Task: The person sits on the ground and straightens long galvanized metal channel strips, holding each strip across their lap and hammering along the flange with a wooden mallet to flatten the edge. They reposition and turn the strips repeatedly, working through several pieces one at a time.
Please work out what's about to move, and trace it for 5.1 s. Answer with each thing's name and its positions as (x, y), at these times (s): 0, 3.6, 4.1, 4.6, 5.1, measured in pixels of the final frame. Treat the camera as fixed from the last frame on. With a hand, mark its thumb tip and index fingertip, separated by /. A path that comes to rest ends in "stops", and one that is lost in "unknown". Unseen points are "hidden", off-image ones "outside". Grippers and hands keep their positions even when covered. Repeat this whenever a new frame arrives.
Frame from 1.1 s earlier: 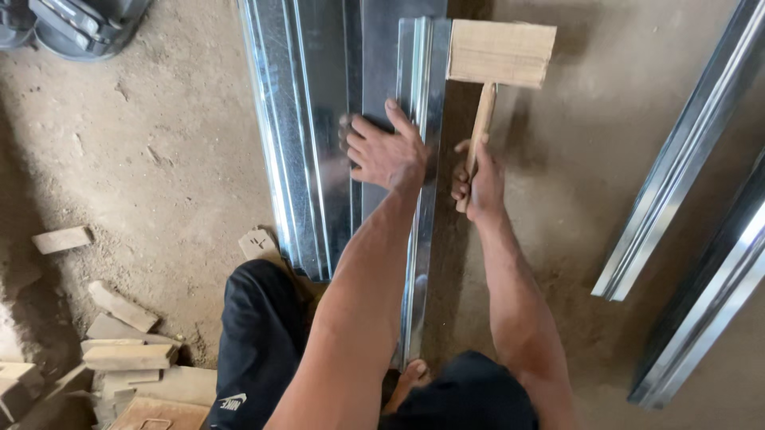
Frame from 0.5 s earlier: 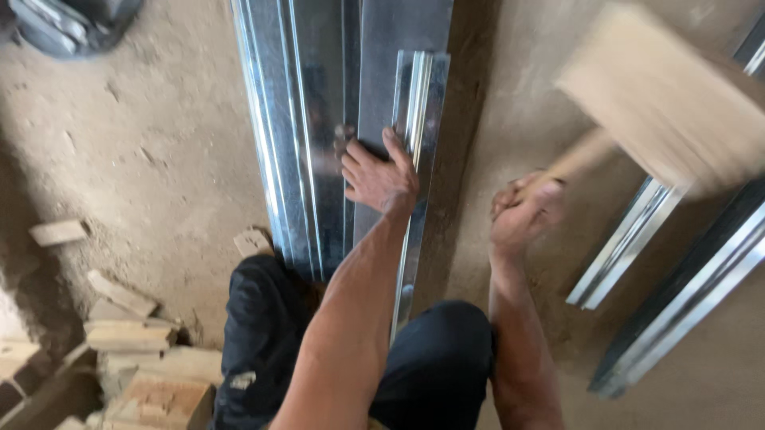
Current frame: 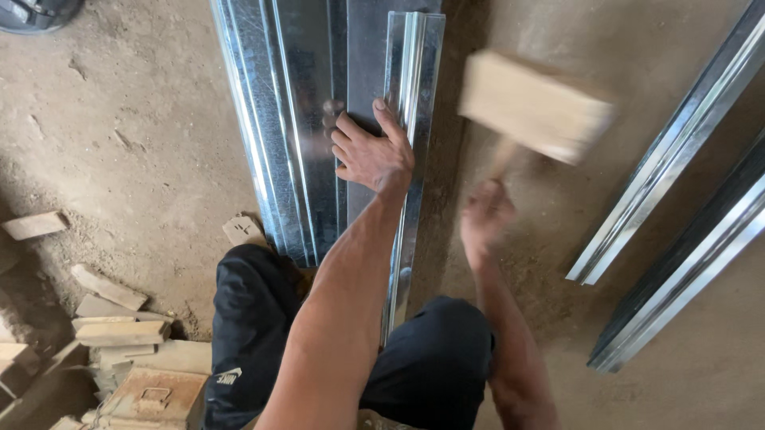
wooden mallet: (531, 113) (470, 348) stops
galvanized metal channel strip: (409, 185) (393, 250) (481, 211) (516, 214) (516, 214)
galvanized metal channel strip: (669, 149) (669, 149) (669, 149) (620, 285) (576, 353)
left hand: (380, 102)/(351, 121) (396, 174)/(358, 148) (410, 180)/(366, 138) (406, 179)/(360, 140) (424, 182)/(395, 146)
right hand: (496, 190)/(483, 188) (435, 319)/(449, 311) (479, 278)/(493, 268) (586, 263)/(580, 262) (494, 293)/(497, 291)

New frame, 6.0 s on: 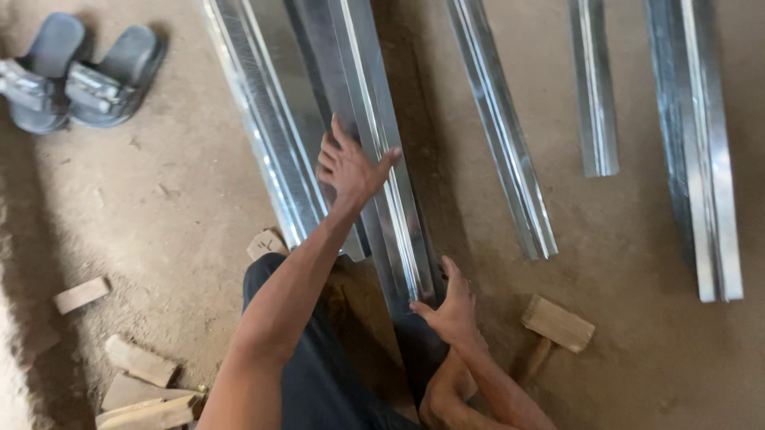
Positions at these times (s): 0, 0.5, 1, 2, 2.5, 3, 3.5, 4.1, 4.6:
wooden mallet: (553, 331) (553, 331) (557, 330) (556, 335) (545, 289) (446, 35) outside (455, 29) (429, 90)
galvanized metal channel strip: (380, 143) (398, 183) (413, 205) (421, 220) (401, 180) (392, 139) (392, 121) (396, 133) (398, 148)
left hand: (398, 155)/(335, 118) (405, 148)/(376, 111) (457, 241)/(438, 236) (465, 235)/(436, 239) (461, 208)/(449, 197) (355, 89)/(323, 108) (354, 94)/(326, 111) (354, 96)/(325, 109) (356, 102)/(328, 113)
right hand: (412, 304)/(447, 256) (429, 309)/(445, 291) (506, 370)/(543, 381) (527, 385)/(530, 390) (521, 341)/(512, 350) (454, 87)/(437, 109) (442, 17)/(434, 35) (461, 71)/(453, 94) (482, 145)/(482, 155)

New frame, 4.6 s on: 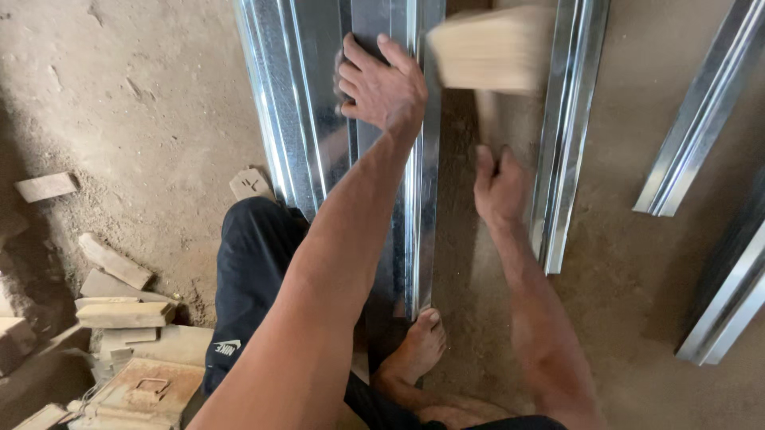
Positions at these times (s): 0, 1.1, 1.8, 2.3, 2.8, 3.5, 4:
wooden mallet: (488, 62) (553, 281) (523, 301) (557, 414) (496, 345) (518, 367) (518, 367)
galvanized metal channel strip: (420, 143) hidden hidden (418, 235) (417, 233) (620, 385) (395, 132)
right hand: (525, 150)/(520, 160) (510, 310)/(500, 303) (491, 334)/(486, 346) (448, 337)/(448, 336) (466, 362)/(466, 366) (457, 292)/(489, 278) (395, 269)/(446, 236)

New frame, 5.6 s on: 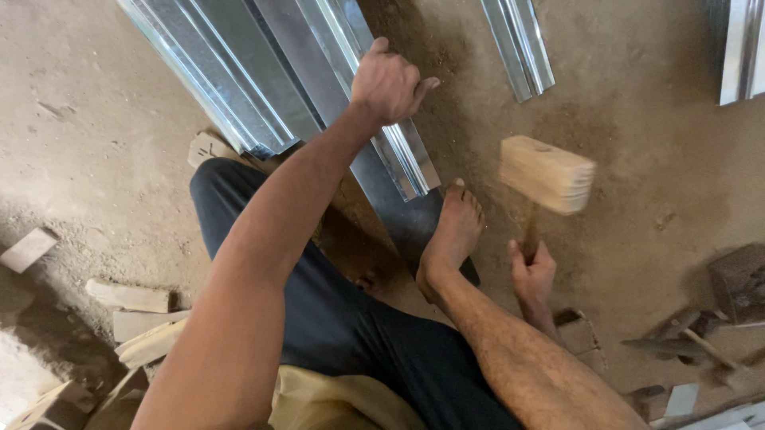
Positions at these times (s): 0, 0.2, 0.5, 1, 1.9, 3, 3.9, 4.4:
wooden mallet: (544, 183) (606, 208) (550, 170) (522, 98) outside outside outside (697, 48)
galvanized metal channel strip: (368, 72) (369, 77) (366, 75) (335, 22) outside outside (353, 29) (368, 66)
left hand: (435, 80)/(395, 101) (433, 83)/(396, 101) (432, 83)/(399, 99) outside outside outside outside outside
right hand: (521, 241)/(526, 249) (445, 194)/(447, 190) (520, 234)/(520, 243) (511, 171)/(503, 190) outside outside (531, 97)/(511, 126) (591, 157)/(547, 161)

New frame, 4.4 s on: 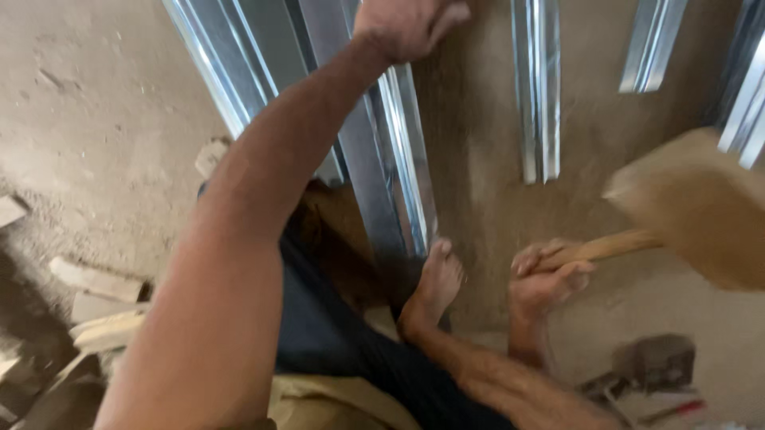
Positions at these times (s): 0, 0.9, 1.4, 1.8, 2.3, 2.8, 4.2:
wooden mallet: (687, 215) (493, 216) (535, 246) (489, 247) (557, 255) stops
galvanized metal channel strip: (402, 125) hidden hidden hidden (377, 65) outside (546, 18)
galvanized metal channel strip: (653, 45) (653, 45) (653, 45) (653, 45) (653, 45) (653, 45) outside
right hand: (579, 270)/(540, 256) (489, 274)/(494, 276) (468, 273)/(471, 270) (479, 294)/(486, 291) (425, 198)/(449, 174) (516, 146)/(530, 122) (571, 82)/(560, 99)

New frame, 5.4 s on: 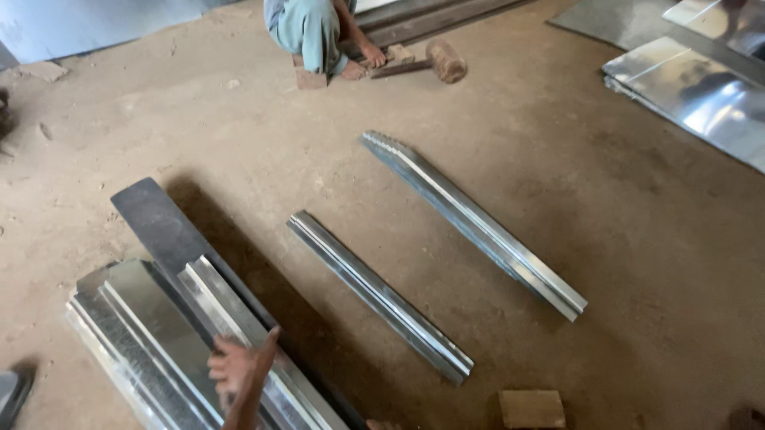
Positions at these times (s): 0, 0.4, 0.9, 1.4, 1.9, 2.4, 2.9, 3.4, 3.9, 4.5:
wooden mallet: (532, 408) (532, 408) (532, 408) (540, 419) outside outside (521, 409) (453, 360) (333, 206) (300, 239)
galvanized metal channel strip: (265, 358) (291, 363) (309, 375) (328, 402) (338, 403) (342, 410) (345, 408) (312, 379) (305, 366) (299, 363)
left hand: (279, 336)/(213, 343) (286, 327)/(243, 323) (302, 342)/(253, 332) (395, 412)/(371, 429) (396, 402)/(373, 427) (398, 404)/(375, 426) (397, 403)/(377, 426) (300, 337)/(271, 336) (228, 320)/(215, 354) (231, 322)/(226, 357)
right hand: outside/(379, 429) outside outside outside outside outside outside (473, 419)/outside (332, 261)/(324, 275) (320, 269)/(323, 285)

